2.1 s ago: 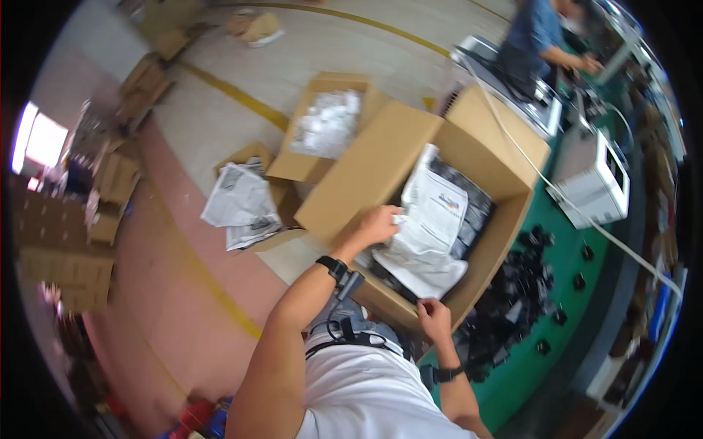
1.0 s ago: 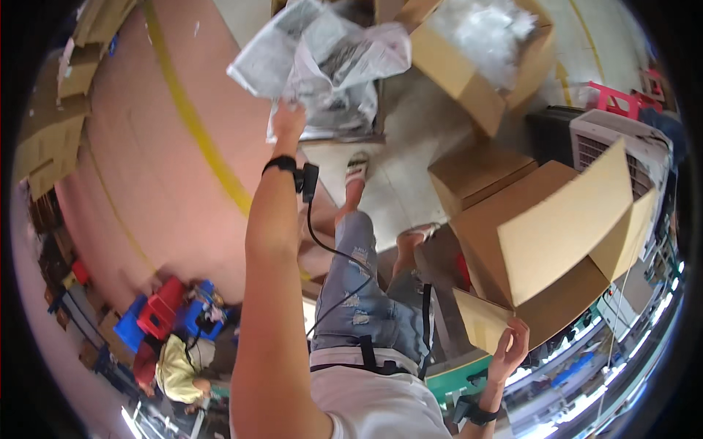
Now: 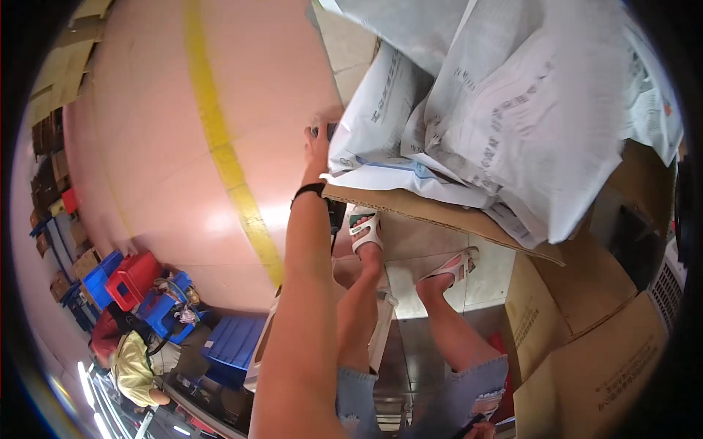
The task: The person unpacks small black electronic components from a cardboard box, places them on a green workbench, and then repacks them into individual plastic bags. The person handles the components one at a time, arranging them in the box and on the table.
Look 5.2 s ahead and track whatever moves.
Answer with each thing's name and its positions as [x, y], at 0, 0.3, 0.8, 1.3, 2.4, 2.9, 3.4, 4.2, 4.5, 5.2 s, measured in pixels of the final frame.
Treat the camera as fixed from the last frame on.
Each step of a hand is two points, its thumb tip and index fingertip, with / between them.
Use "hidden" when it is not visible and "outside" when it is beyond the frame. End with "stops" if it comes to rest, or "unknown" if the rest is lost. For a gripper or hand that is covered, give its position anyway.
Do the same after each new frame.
small black component: [325, 131] [393, 237] hidden hidden hidden hidden hidden hidden hidden hidden
bunch of clear plastic bags: hidden hidden hidden hidden [563, 424] outside hidden hidden outside outside
left hand: [332, 154]/[317, 135] [392, 240]/[393, 219] unknown

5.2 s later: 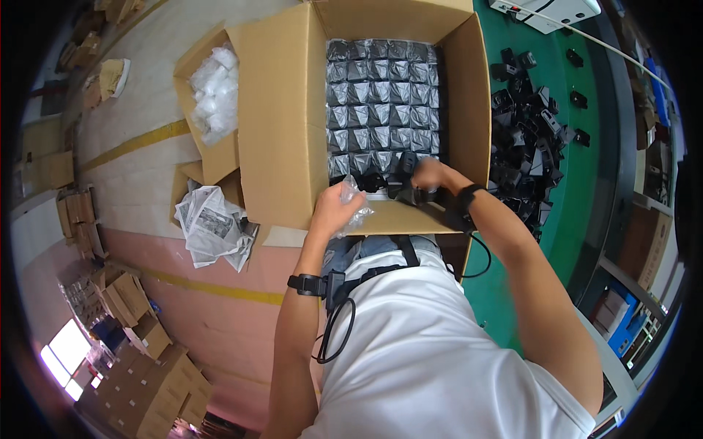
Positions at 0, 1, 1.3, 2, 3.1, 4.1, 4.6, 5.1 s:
bunch of clear plastic bags: [350, 204] [358, 210] [351, 206] [360, 215] [357, 221] [356, 221] [357, 220] [364, 222]
small black component: hidden [427, 187] [403, 192] [384, 179] [394, 173] [394, 173] [394, 173] hidden
small black component: [406, 165] [389, 145] stops
left hand: [364, 199]/[354, 193] [352, 205]/[360, 201] [357, 197]/[354, 189] [379, 204]/[369, 179] [359, 204]/[363, 197] [359, 199]/[361, 191] [360, 200]/[360, 200] [378, 211]/[369, 189]
right hand: [417, 185]/[418, 186] [424, 194]/[423, 187] [421, 186]/[415, 179] [412, 167]/[401, 169] [418, 191]/[426, 184] [422, 163]/[433, 157] [419, 161]/[425, 160] [382, 194]/[377, 191]

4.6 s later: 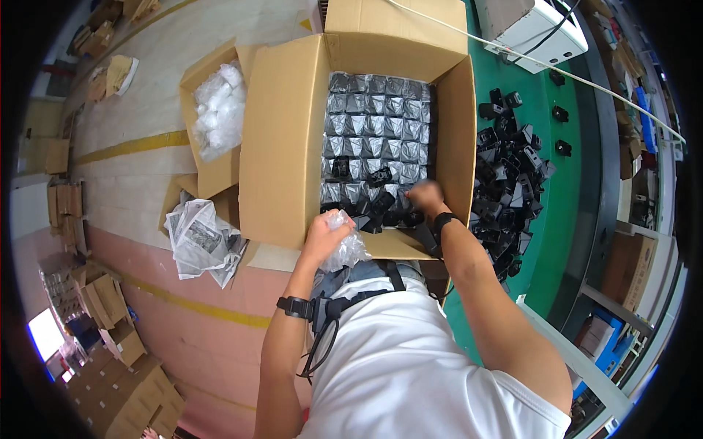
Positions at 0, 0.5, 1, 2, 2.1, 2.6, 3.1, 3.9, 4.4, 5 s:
small black component: hidden hidden hidden [367, 186] [371, 186] [386, 178] [431, 113] stops
left hand: [350, 226]/[351, 225] [367, 237]/[360, 215] [341, 230]/[334, 226] [338, 240]/[337, 228] [340, 240]/[337, 228] [346, 230]/[340, 222] [347, 230]/[340, 223] [346, 242]/[344, 225] [344, 238]/[344, 212] [348, 244]/[345, 229]
right hand: [407, 194]/[413, 193] [372, 221]/[367, 218] [382, 186]/[394, 192] [366, 189]/[376, 186] [369, 189]/[377, 185] [391, 175]/[388, 177] [365, 184]/[370, 184] [360, 198]/[369, 192] [364, 213]/[363, 211] [332, 193]/[330, 188]

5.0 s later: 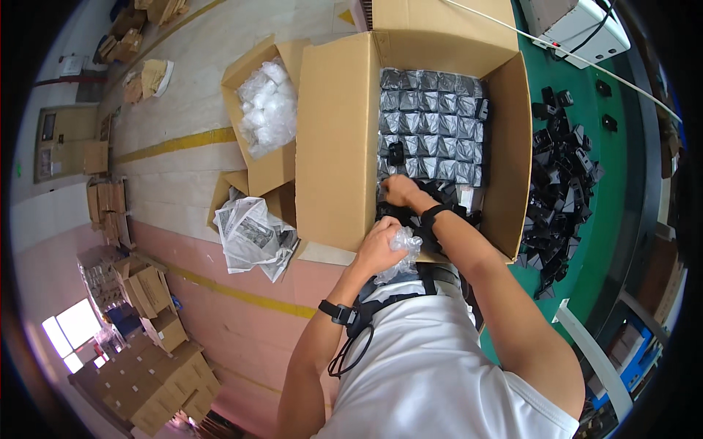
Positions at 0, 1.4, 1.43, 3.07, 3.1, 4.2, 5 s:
right hand: [386, 192]/[384, 186] [429, 183]/[426, 184] [432, 180]/[429, 181] [405, 158]/[410, 159] [407, 158]/[411, 159] [412, 214]/[405, 214] [405, 175]/[407, 177]

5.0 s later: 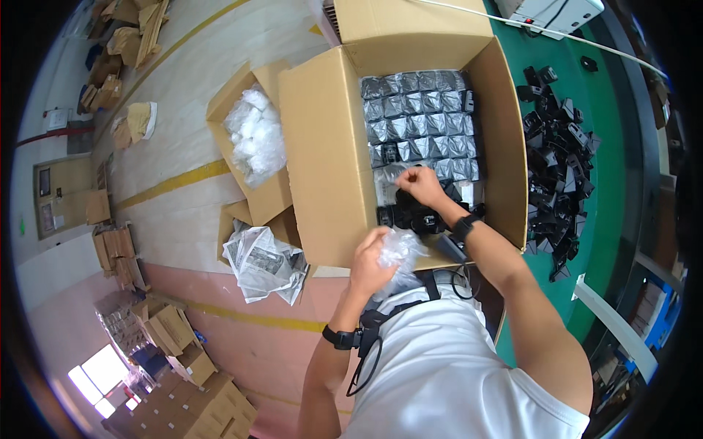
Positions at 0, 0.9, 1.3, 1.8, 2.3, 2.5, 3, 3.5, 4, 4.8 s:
bunch of clear plastic bags: [401, 256] [403, 246] [404, 241] [412, 247] [413, 238] [425, 242] [416, 242] [416, 242] [411, 245] [413, 240]
left hand: [400, 260]/[397, 245] [407, 240]/[402, 231] [411, 238]/[399, 215] [416, 242]/[410, 228] [416, 240]/[412, 226] [427, 244]/[423, 232] [419, 242]/[412, 229] [421, 236]/[414, 216] [409, 247]/[411, 229] [427, 247]/[415, 217]
right hand: [402, 181]/[404, 183] [434, 163]/[441, 159] [433, 179]/[431, 179] [451, 168]/[450, 165] [435, 187]/[432, 188] [431, 199]/[426, 201] [462, 163]/[463, 165] [428, 216]/[422, 213] [464, 141]/[466, 137] [435, 228]/[436, 225]

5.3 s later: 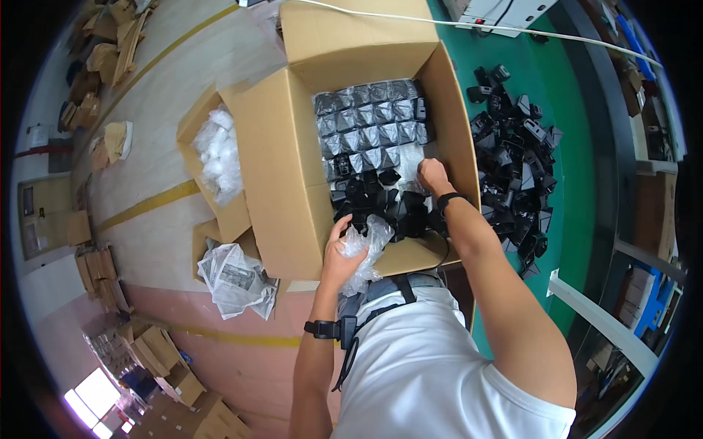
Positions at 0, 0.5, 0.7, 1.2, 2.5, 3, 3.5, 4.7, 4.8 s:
bunch of clear plastic bags: [366, 249] [363, 251] [367, 261] [362, 251] [365, 259] [365, 243] [363, 263] [341, 258] [342, 256]
left hand: [368, 243]/[358, 228] [368, 246]/[358, 233] [372, 253]/[365, 234] [367, 244]/[357, 229] [371, 256]/[363, 246] [367, 248]/[359, 234] [370, 265]/[357, 246] [359, 263]/[355, 249] [356, 261]/[352, 249]
right hand: [416, 177]/[419, 173] [383, 150]/[388, 150] [385, 149]/[399, 151] [384, 183]/[386, 182] [359, 155]/[373, 155] [369, 201]/[366, 199] [338, 161]/[352, 160] [351, 140]/[350, 143] [354, 145]/[352, 146]

